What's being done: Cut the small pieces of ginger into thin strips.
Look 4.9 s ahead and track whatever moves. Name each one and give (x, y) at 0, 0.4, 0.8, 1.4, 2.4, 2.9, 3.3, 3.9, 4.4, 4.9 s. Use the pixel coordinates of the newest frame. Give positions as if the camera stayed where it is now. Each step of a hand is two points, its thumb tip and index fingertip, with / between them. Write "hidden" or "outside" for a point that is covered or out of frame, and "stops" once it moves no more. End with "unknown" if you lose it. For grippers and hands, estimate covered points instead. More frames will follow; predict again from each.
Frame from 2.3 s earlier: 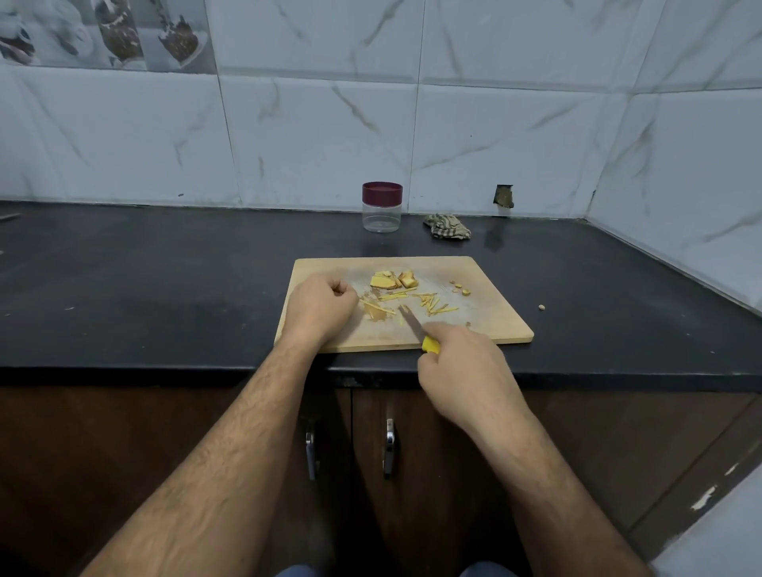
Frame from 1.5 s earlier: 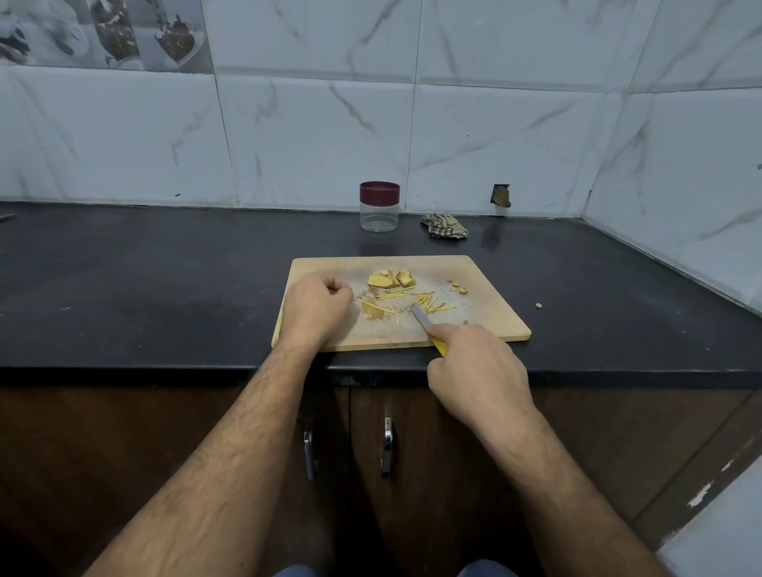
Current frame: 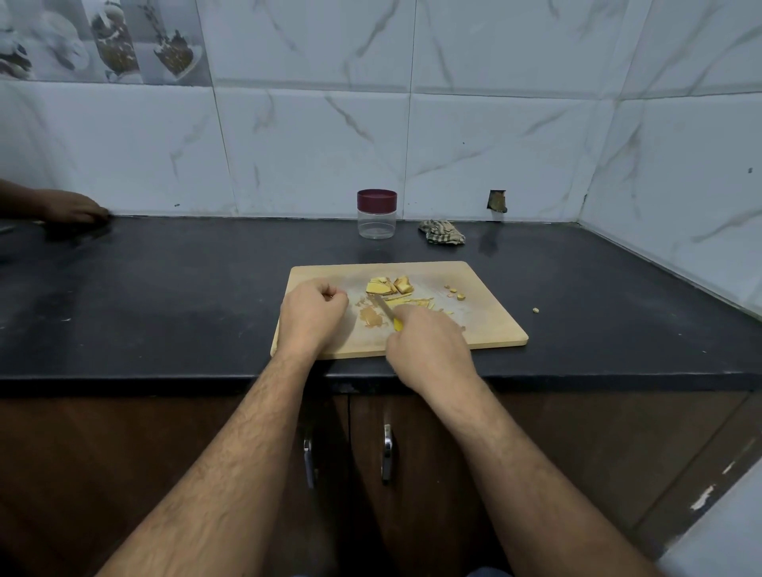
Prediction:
yellow-handled knife: (395, 320) (421, 322) (400, 342) (423, 328) (421, 308) (422, 309) (422, 308) (422, 309) (406, 342) (404, 327)
flat ginger slice: (379, 287) (379, 287) (379, 287) (379, 287) (384, 287) (384, 286) (384, 286) (382, 284) (371, 319) (373, 319)
bunch of thin ginger strips: (407, 302) (425, 303) (423, 308) (424, 306) hidden hidden hidden hidden (430, 307) (430, 307)
left hand: (336, 294)/(344, 307) (336, 293)/(345, 305) (336, 294)/(345, 307) (337, 294)/(345, 309) (380, 288)/(381, 283) (381, 284)/(382, 277) (381, 284)/(378, 281) (382, 285)/(372, 281) (371, 294)/(365, 314) (361, 310)/(362, 316)
right hand: (405, 331)/(390, 307) (430, 336)/(417, 310) (409, 354)/(395, 325) (434, 335)/(423, 314) (429, 322)/(419, 305) (422, 322)/(418, 304) (422, 323)/(417, 306) (427, 322)/(420, 304) (421, 357)/(400, 340) (412, 345)/(395, 319)

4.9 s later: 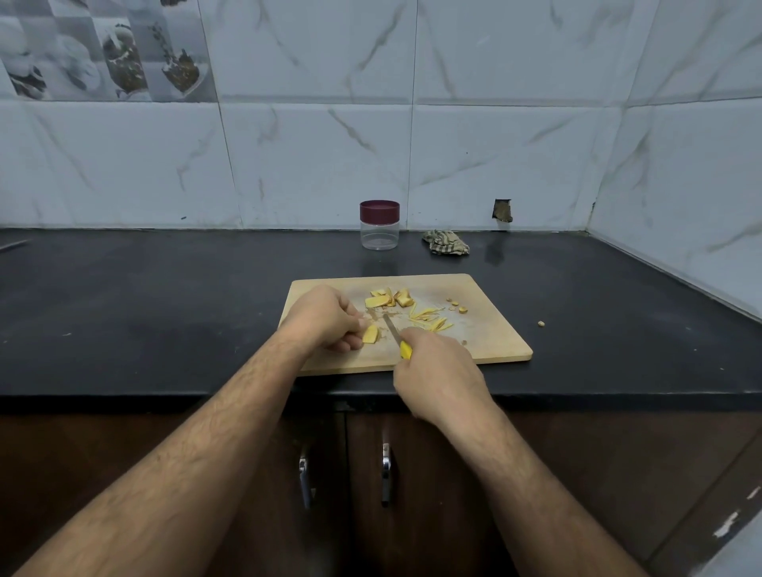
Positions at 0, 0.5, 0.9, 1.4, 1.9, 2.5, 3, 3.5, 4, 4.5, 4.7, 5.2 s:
yellow-handled knife: (401, 343) (398, 346) (401, 344) (396, 347) (403, 362) (395, 354) (397, 364) (394, 353) (390, 352) (403, 360) (400, 355) (390, 352)
left hand: (360, 323)/(360, 330) (367, 330)/(366, 330) (378, 337)/(373, 323) (376, 339)/(376, 322) (377, 339)/(375, 323) (376, 339)/(376, 322) (377, 338)/(375, 323) (375, 337)/(379, 326) (374, 337)/(380, 332) (373, 337)/(377, 324) (373, 337)/(374, 321) (372, 340)/(380, 337)
right hand: (409, 361)/(393, 333) (408, 358)/(391, 327) (412, 352)/(395, 320) (408, 354)/(388, 328) (422, 394)/(398, 359) (405, 361)/(387, 333) (419, 396)/(397, 367) (403, 362)/(388, 335) (401, 366)/(380, 336) (412, 374)/(392, 338) (409, 364)/(391, 336) (399, 361)/(383, 332)

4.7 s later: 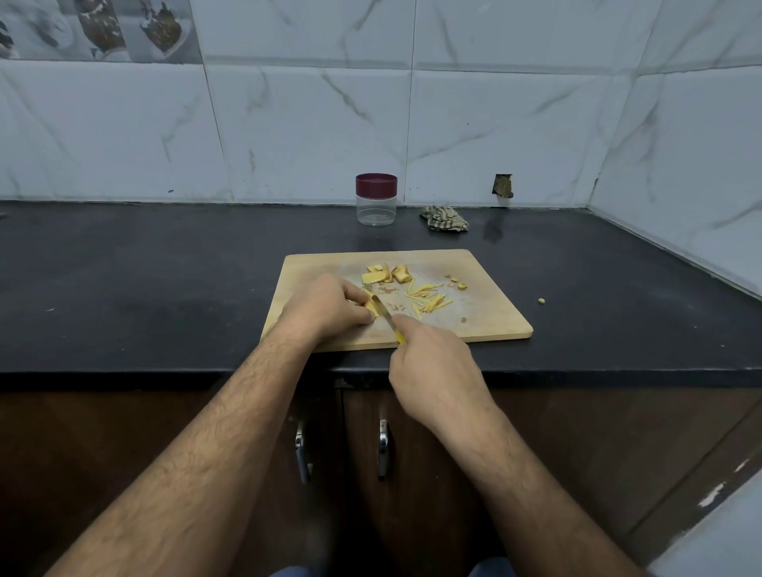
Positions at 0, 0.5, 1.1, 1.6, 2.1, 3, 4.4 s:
yellow-handled knife: (398, 332) (388, 329) (394, 341) (388, 327) (377, 317) (391, 338) (385, 329)
left hand: (370, 314)/(371, 297) (369, 316)/(377, 313) (368, 312)/(372, 303) (367, 313)/(369, 303) (365, 311)/(362, 329) (363, 303)/(361, 306) (363, 303)/(357, 311)
right hand: (408, 341)/(389, 312) (397, 337)/(380, 308) (408, 360)/(390, 333) (401, 340)/(380, 310) (394, 349)/(376, 316) (410, 369)/(390, 333) (396, 339)/(379, 317)

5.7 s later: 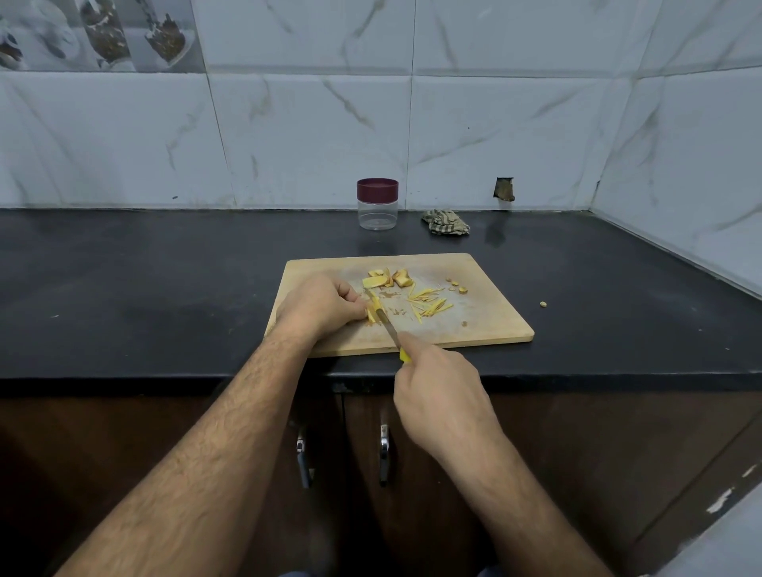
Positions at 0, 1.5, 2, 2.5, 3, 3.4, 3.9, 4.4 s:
yellow-handled knife: (401, 350) (388, 345) (387, 342) (396, 354) (414, 347) (406, 340) (430, 340) (427, 346)
flat ginger slice: (371, 312) (369, 309) (367, 306) (371, 308) (375, 310) (375, 305) (400, 304) (406, 309)
left hand: (368, 306)/(357, 313) (364, 309)/(357, 316) (364, 309)/(357, 317) (365, 308)/(357, 316) (365, 306)/(359, 315) (342, 290)/(347, 301) (340, 283)/(343, 304) (343, 285)/(345, 307)
right hand: (411, 356)/(392, 327) (395, 355)/(380, 330) (394, 353)/(379, 328) (408, 369)/(390, 342) (430, 358)/(409, 353) (417, 342)/(402, 310) (440, 346)/(423, 325) (436, 354)/(420, 326)

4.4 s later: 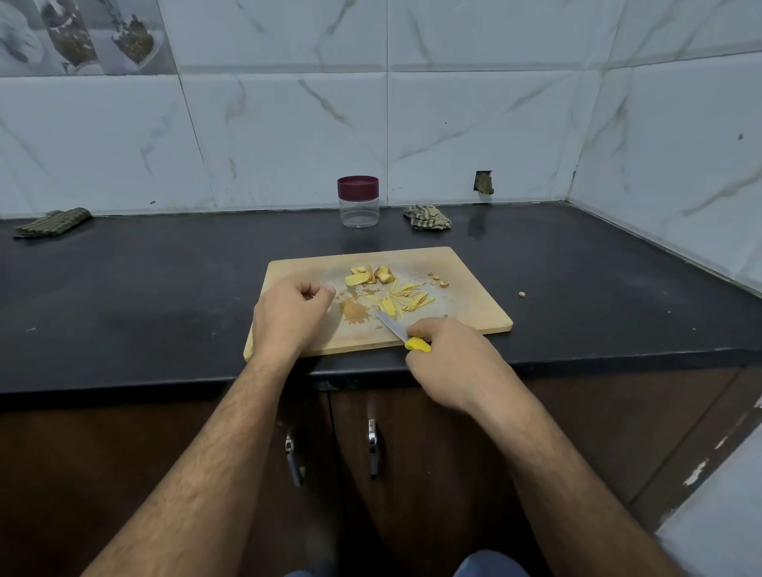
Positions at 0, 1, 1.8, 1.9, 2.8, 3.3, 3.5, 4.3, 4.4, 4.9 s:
yellow-handled knife: (408, 340) (403, 295) (385, 319) (382, 318) (367, 320) (364, 323) (374, 336) (363, 323) (362, 323) (381, 342)
flat ginger slice: (357, 278) (359, 274) (348, 309) stops
left hand: (324, 284)/(327, 306) (355, 273)/(362, 266) (343, 293)/(335, 312) (339, 291)/(333, 308) (348, 314)/(344, 298) stops
right hand: (416, 347)/(401, 321) (408, 306)/(408, 298) (404, 338)/(386, 313) (403, 337)/(381, 309) (378, 329)/(356, 295) (381, 340)/(358, 322) (397, 360)/(373, 334) (375, 329)/(353, 305) (372, 327)/(350, 304) (396, 350)/(373, 316)

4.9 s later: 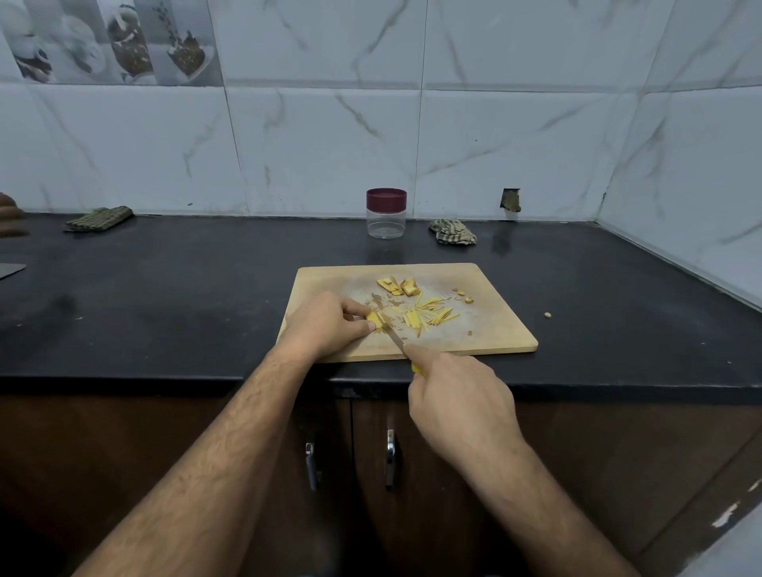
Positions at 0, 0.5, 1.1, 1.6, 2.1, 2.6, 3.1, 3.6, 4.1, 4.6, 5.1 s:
yellow-handled knife: (407, 353) (389, 335) (397, 350) (391, 340) (379, 332) (398, 342) (383, 335) (393, 349) (397, 346) (385, 338) (381, 336)
right hand: (422, 362)/(400, 328) (401, 339)/(382, 313) (418, 373)/(393, 344) (404, 347)/(385, 306) (401, 349)/(370, 313) (407, 349)/(390, 311) (394, 343)/(375, 305) (412, 372)/(390, 345) (408, 355)/(391, 323) (394, 348)/(375, 307) (399, 360)/(376, 325)

